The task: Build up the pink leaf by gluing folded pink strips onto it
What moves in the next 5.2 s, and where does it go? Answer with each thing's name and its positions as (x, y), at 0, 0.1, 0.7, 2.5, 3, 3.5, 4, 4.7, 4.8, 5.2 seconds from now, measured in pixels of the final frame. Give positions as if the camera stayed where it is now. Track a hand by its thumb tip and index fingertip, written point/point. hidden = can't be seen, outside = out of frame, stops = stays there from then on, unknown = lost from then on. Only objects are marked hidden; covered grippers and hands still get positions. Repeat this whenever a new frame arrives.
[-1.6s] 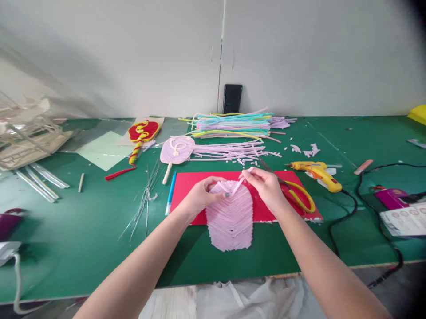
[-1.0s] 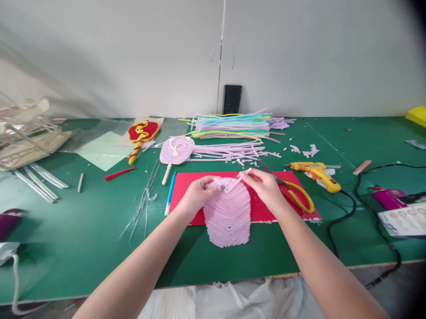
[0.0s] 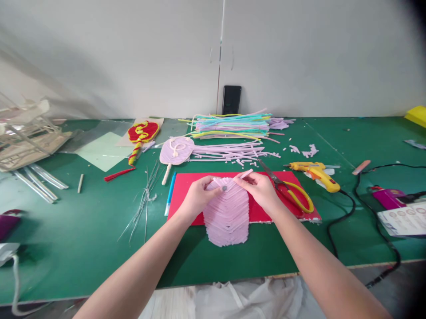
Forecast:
short folded pink strip: (236, 179) (236, 179) (236, 179) (230, 182) (228, 183) (227, 182) (227, 182) (227, 183) (227, 183) (221, 179)
yellow hot glue gun: (315, 173) (315, 173) (315, 173) (312, 169) (314, 169) (315, 170) (334, 159) (262, 177) (261, 177) (253, 179)
left hand: (225, 188)/(222, 186) (224, 187)/(221, 186) (224, 185)/(221, 187) (217, 188)/(219, 183) (216, 186)/(222, 181) (214, 183)/(220, 180) (212, 182)/(217, 181) (220, 191)/(223, 190) (219, 191)/(223, 189) (215, 183)/(217, 182)
right hand: (235, 180)/(235, 180) (236, 179)/(235, 179) (237, 179)/(236, 179) (315, 174)/(321, 175) (319, 174)/(324, 175) (323, 172)/(326, 173) (336, 168)/(346, 168) (257, 191)/(273, 179) (257, 192)/(272, 180) (256, 194)/(264, 181)

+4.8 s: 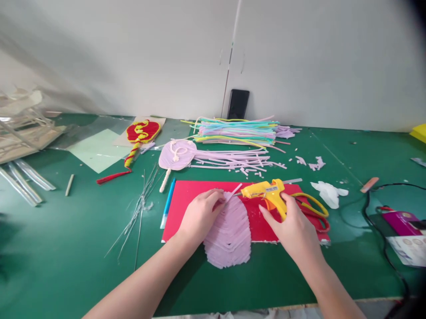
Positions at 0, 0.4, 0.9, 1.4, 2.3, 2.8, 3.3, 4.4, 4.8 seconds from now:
short folded pink strip: (231, 195) (225, 191) (227, 192) (228, 192) (228, 192) (228, 193) (224, 191) (218, 188) (218, 188)
yellow hot glue gun: (270, 193) (260, 194) (258, 194) (258, 194) (262, 194) (266, 193) (268, 191) (242, 188) (243, 189)
left hand: (222, 204)/(226, 202) (218, 195)/(220, 193) (216, 197)/(221, 198) (217, 198)/(221, 198) (217, 198)/(221, 198) (216, 199)/(221, 198) (212, 195)/(217, 194) (208, 192)/(212, 192) (208, 192)/(212, 192)
right hand: (263, 208)/(279, 195) (261, 209)/(271, 196) (262, 209)/(268, 196) (264, 209)/(268, 198) (267, 208)/(272, 198) (271, 207)/(275, 196) (273, 206)/(279, 195) (254, 203)/(256, 191) (255, 203)/(256, 191)

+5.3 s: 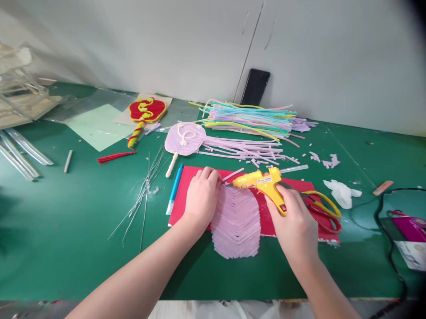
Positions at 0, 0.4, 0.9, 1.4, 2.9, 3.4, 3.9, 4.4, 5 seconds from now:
short folded pink strip: (229, 177) (229, 177) (228, 177) (228, 177) (229, 174) (247, 187) (247, 188) (240, 192) (241, 190)
yellow hot glue gun: (264, 182) (267, 185) (271, 188) (272, 191) (328, 186) stops
left hand: (218, 180)/(222, 183) (218, 180)/(221, 183) (217, 181)/(221, 183) (217, 181)/(221, 183) (220, 179)/(223, 181) (238, 194)/(243, 196) (238, 194)/(242, 196) (255, 228)/(261, 219) (247, 222)/(243, 197)
right hand: (271, 199)/(275, 187) (273, 202)/(278, 190) (277, 206)/(282, 194) (279, 208)/(285, 198) (307, 179)/(306, 173) (259, 175)/(254, 173) (255, 177)/(253, 176) stops

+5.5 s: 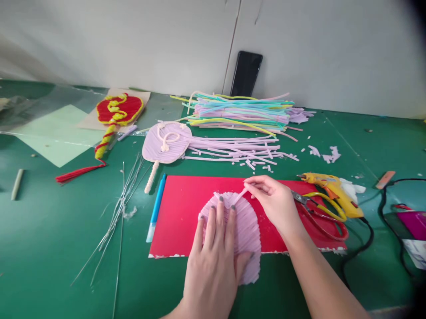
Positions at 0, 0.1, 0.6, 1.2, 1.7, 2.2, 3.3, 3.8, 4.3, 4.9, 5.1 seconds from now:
pink pipe-cleaner leaf: (232, 237) (232, 237) (232, 237) (232, 237) (232, 237) (232, 237) (232, 237) (232, 236) (233, 228) stops
short folded pink strip: (236, 200) (236, 201) (236, 200) (235, 201) (235, 202) (235, 201) (239, 199) (242, 198) (245, 189) stops
left hand: (246, 245)/(236, 210) (246, 245)/(235, 210) (245, 244)/(234, 210) (246, 246)/(234, 211) (247, 247)/(234, 212) (246, 246)/(233, 211) (211, 197)/(206, 198) (219, 202)/(214, 200) (229, 200)/(219, 184) (236, 206)/(227, 193) (236, 205)/(226, 193)
right hand: (247, 184)/(246, 183) (247, 184)/(246, 183) (248, 185)/(245, 184) (248, 185)/(244, 185) (248, 185)/(244, 185) (247, 185)/(243, 186) (260, 178)/(257, 188) (265, 177)/(255, 188) (250, 194)/(242, 193) stops

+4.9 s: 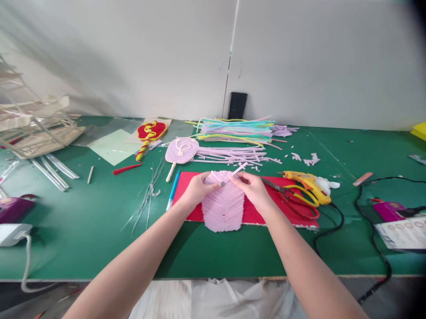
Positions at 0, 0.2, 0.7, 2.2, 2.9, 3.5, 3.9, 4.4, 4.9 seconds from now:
left hand: (226, 184)/(221, 181) (225, 184)/(221, 180) (224, 180)/(220, 182) (218, 173)/(215, 178) (217, 172)/(212, 181) (216, 171)/(215, 178) (216, 171)/(216, 177) (217, 172)/(218, 177) (221, 177)/(220, 178)

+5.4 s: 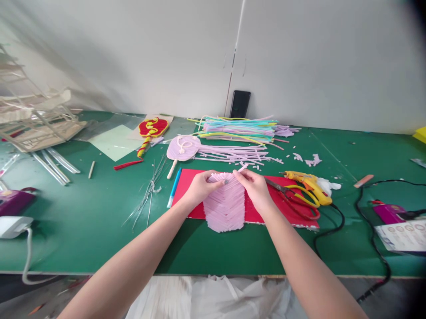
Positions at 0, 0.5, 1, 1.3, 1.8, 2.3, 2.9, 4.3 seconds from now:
long pink pipe cleaner: hidden hidden hidden hidden (231, 135) (299, 87) (287, 159) (288, 158)
left hand: (227, 181)/(224, 179) (224, 177)/(223, 177) (215, 177)/(218, 171) (214, 176)/(218, 172) (214, 176)/(219, 172) (214, 175)/(218, 170) (223, 180)/(227, 182) (203, 160)/(206, 164)
right hand: (235, 172)/(236, 179) (231, 177)/(231, 178) (251, 163)/(250, 165) (249, 160)/(247, 161) (265, 135)/(261, 136) (258, 140)/(261, 143) (233, 171)/(236, 172) (245, 166)/(246, 167)

